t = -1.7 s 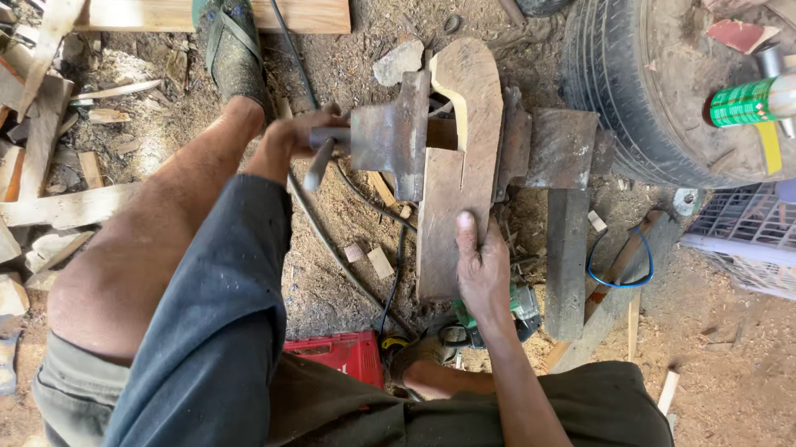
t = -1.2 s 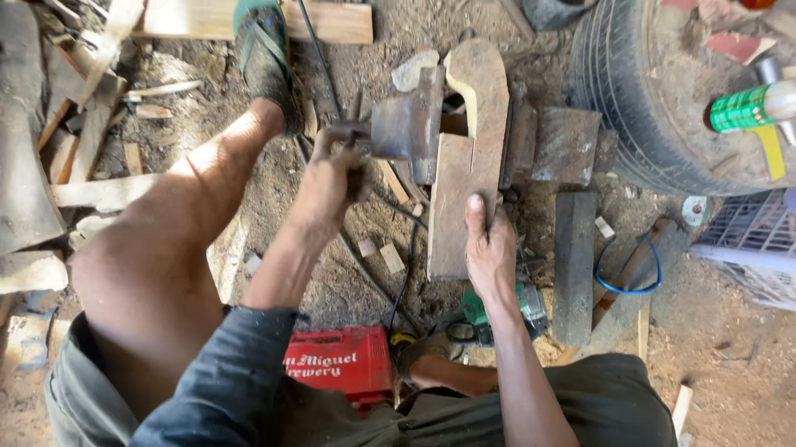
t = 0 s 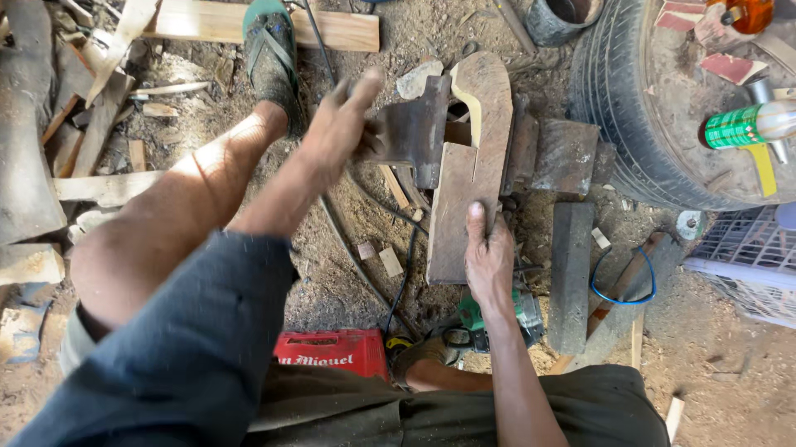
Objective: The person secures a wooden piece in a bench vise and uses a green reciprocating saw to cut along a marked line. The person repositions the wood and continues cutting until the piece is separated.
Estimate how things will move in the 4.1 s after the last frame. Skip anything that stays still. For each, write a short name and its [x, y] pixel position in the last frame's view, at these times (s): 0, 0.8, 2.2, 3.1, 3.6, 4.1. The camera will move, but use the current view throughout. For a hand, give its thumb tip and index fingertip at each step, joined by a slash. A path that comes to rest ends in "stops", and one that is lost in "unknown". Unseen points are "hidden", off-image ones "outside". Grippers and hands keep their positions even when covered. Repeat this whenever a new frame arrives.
wooden piece with curved cut: [473, 166] [465, 197] [467, 188] [468, 186] [471, 166] [471, 166]
metal vise handle: [343, 118] [351, 155] [359, 107] [357, 156] [354, 136] [370, 77]
left hand: [369, 82]/[352, 84] [366, 35]/[365, 64] [395, 169]/[389, 130] [358, 31]/[372, 59] outside/[364, 28] [350, 30]/[361, 67]
right hand: [475, 210]/[472, 213] [469, 235]/[463, 253] [489, 234]/[469, 237] [487, 227]/[482, 236] [389, 148]/[373, 102] [366, 140]/[379, 119]

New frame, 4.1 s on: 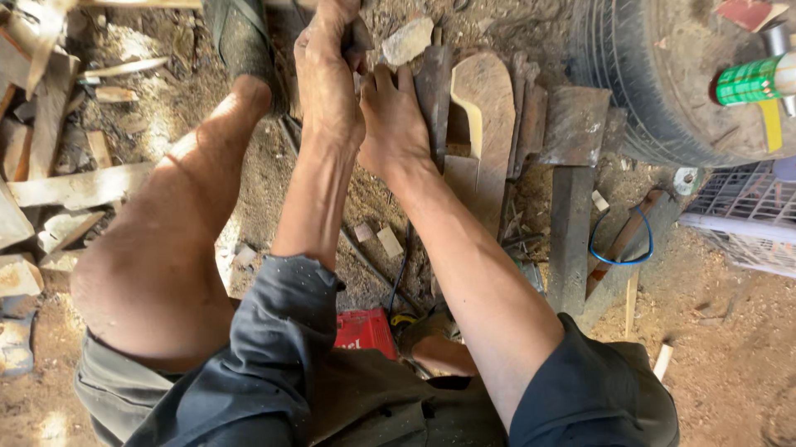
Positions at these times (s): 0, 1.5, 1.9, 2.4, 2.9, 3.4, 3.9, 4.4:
wooden piece with curved cut: [483, 147] [480, 185] [482, 181] [479, 188] [475, 180] stops
metal vise handle: [358, 50] [347, 118] stops
green power jigsaw: [532, 276] [532, 276] [513, 301] [551, 328] [606, 390] [553, 398] [535, 382] [537, 394]
left hand: [337, 3]/[353, 49] [453, 263]/[446, 252] [430, 264]/[453, 253] [461, 295]/[454, 265] [480, 316]/[442, 267] [495, 314]/[456, 270] [489, 312]/[449, 270] [488, 314]/[439, 271]
right hand: [360, 126]/[372, 101] [540, 298]/[540, 297] [522, 288]/[519, 285] [561, 288]/[564, 281] [636, 372]/[637, 339] [612, 374]/[617, 340] [612, 367]/[611, 344] [615, 369]/[605, 350]

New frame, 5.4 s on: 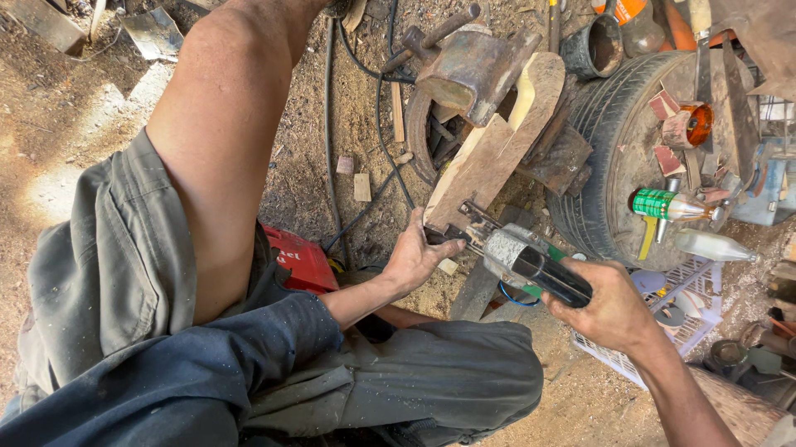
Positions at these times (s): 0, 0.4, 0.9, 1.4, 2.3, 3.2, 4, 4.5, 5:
green power jigsaw: [527, 263] [525, 265] [524, 264] [525, 264] [521, 262] [518, 261] [516, 260] [511, 260] [509, 258]
right hand: [547, 305]/[553, 295] [545, 305]/[551, 295] [544, 303]/[551, 294] [543, 302]/[552, 295] [541, 301]/[546, 297] [536, 300]/[546, 296] [534, 299]/[544, 294] [531, 299]/[542, 293] [528, 298]/[536, 289]

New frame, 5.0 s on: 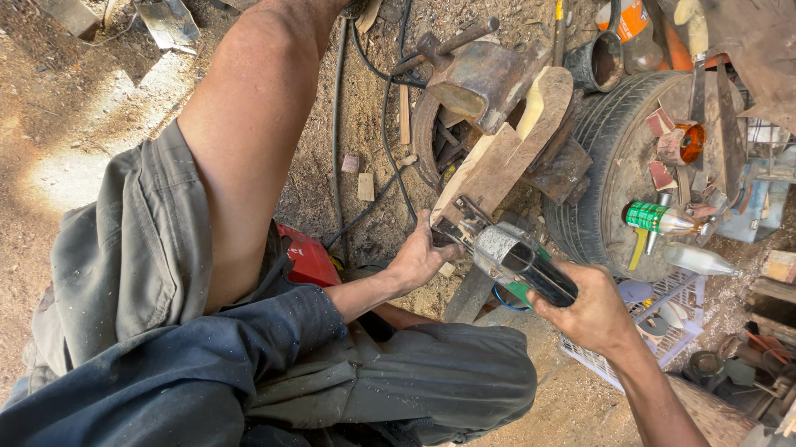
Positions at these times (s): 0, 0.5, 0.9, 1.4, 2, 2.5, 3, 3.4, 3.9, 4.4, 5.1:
green power jigsaw: [515, 262] [512, 263] [510, 265] [508, 264] [504, 265] [504, 269] [501, 267] stops
left hand: [462, 251]/[428, 207] [460, 252]/[436, 212] [455, 250]/[433, 213] [445, 256]/[433, 213] [442, 254]/[424, 208] [433, 254]/[425, 208] stops
right hand: [532, 301]/[539, 293] [529, 300]/[536, 294] [524, 300]/[530, 292] [520, 299]/[525, 295] [515, 297]/[522, 301] [510, 296]/[517, 301] [507, 296]/[512, 301] [508, 296]/[511, 301] [505, 296]/[507, 298] [502, 293]/[504, 295] [500, 294]/[501, 300]

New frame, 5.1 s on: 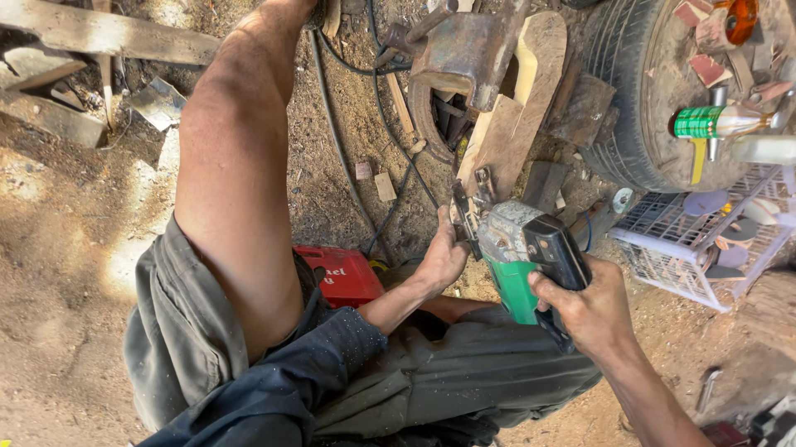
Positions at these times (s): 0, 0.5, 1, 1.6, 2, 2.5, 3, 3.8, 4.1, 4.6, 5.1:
left hand: [460, 246]/[447, 204] [461, 248]/[449, 201] [463, 252]/[445, 201] [467, 229]/[455, 202] [461, 250]/[445, 199] [461, 253]/[448, 201] [463, 253]/[443, 202] [463, 209]/[444, 198] [464, 207]/[450, 198] stops
right hand: [534, 280]/[538, 284] [530, 278]/[533, 279] [529, 277]/[531, 277] [526, 277]/[529, 275] [526, 276]/[530, 278] [526, 275]/[530, 277] [525, 275]/[527, 275] [517, 271]/[517, 269] stops

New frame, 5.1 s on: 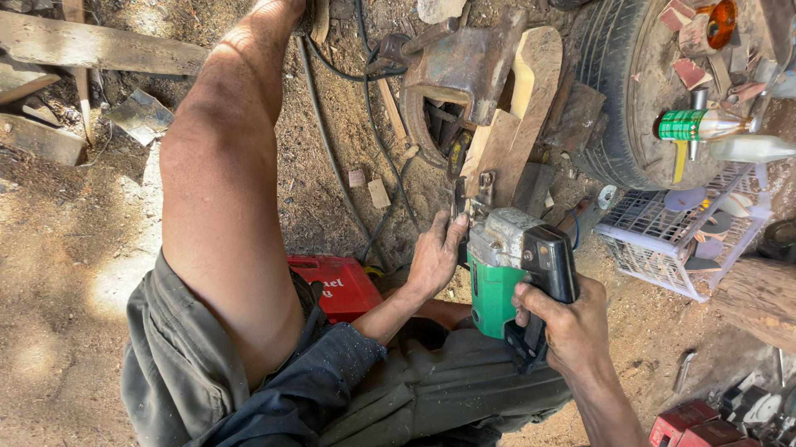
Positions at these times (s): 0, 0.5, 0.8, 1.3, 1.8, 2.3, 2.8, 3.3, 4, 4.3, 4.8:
right hand: [521, 293]/[520, 288] [521, 291]/[519, 287] [522, 290]/[521, 285] [523, 288]/[520, 282] [523, 286]/[521, 280] [523, 285]/[522, 279] [523, 284]/[522, 278] [524, 283]/[523, 275] stops

